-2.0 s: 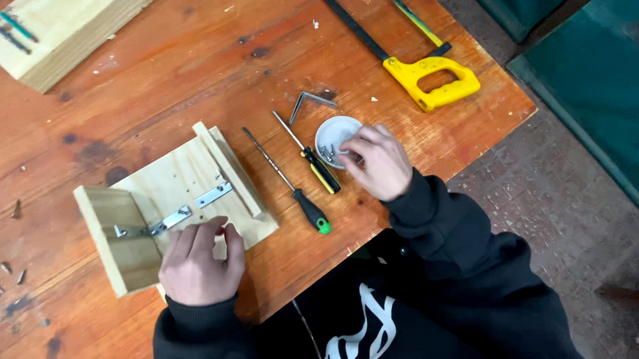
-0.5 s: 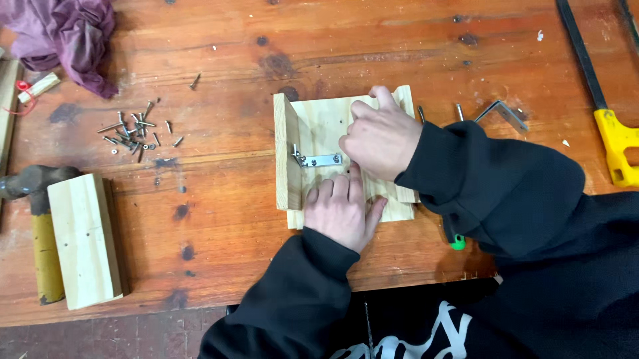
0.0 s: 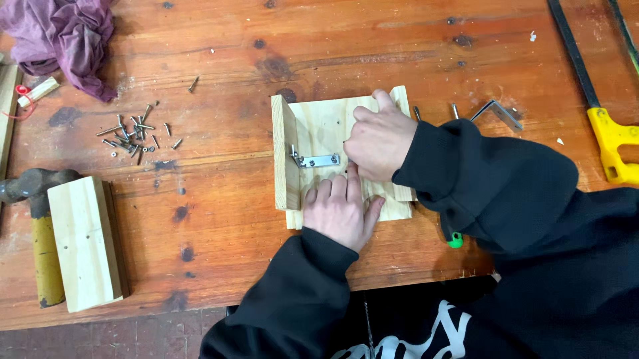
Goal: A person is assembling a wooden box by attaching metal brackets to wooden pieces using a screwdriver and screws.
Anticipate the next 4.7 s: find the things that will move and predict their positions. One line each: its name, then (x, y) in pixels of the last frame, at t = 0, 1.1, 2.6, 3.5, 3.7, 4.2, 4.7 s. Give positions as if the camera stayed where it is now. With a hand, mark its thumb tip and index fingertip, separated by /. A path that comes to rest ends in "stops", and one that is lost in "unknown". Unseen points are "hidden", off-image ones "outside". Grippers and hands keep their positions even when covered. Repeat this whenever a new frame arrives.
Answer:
green and black screwdriver: (438, 204) (438, 204) (438, 204) (438, 204) (438, 204) (544, 101) (416, 96)
right hand: (364, 159)/(366, 155) (364, 155)/(367, 150) (359, 157)/(359, 154) (450, 197)/(459, 181) (430, 236)/(450, 210) (570, 131)/(597, 110) (431, 55)/(427, 51)

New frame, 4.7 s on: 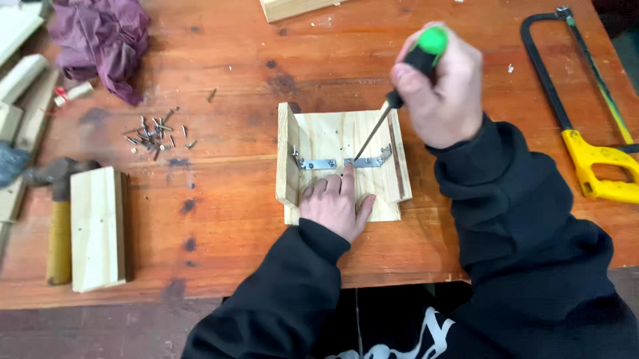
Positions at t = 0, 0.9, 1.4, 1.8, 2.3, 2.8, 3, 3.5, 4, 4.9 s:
green and black screwdriver: (393, 101) (377, 108) (363, 106) (363, 106) (371, 111) (370, 124) (369, 115) (379, 117) (380, 107) (378, 113)
right hand: (399, 65)/(402, 67) (365, 81)/(380, 71) (372, 84)/(377, 19) (369, 92)/(372, 38) (384, 85)/(380, 50) (382, 110)/(388, 75) (367, 92)/(391, 57) (373, 95)/(416, 59) (371, 85)/(416, 48) (372, 89)/(407, 58)

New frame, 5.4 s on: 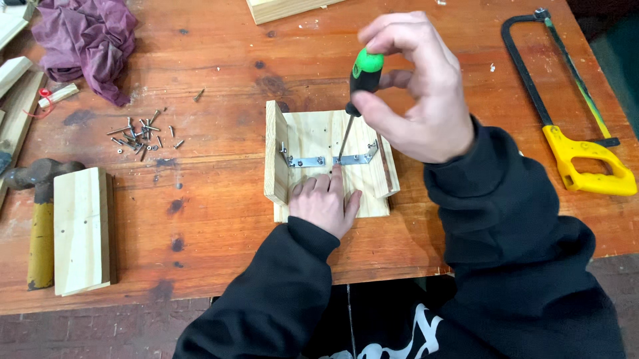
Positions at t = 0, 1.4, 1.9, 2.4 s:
green and black screwdriver: (353, 108) (372, 99) (373, 101) (365, 107)
small metal screw: (338, 160) (341, 161) (338, 162) (352, 155)
left hand: (358, 192)/(335, 167) (358, 191)/(336, 167) (357, 190)/(336, 165) (373, 205)/(337, 170)
right hand: (357, 92)/(373, 53) (377, 64)/(408, 35) (375, 69)/(418, 38) (359, 104)/(369, 48)

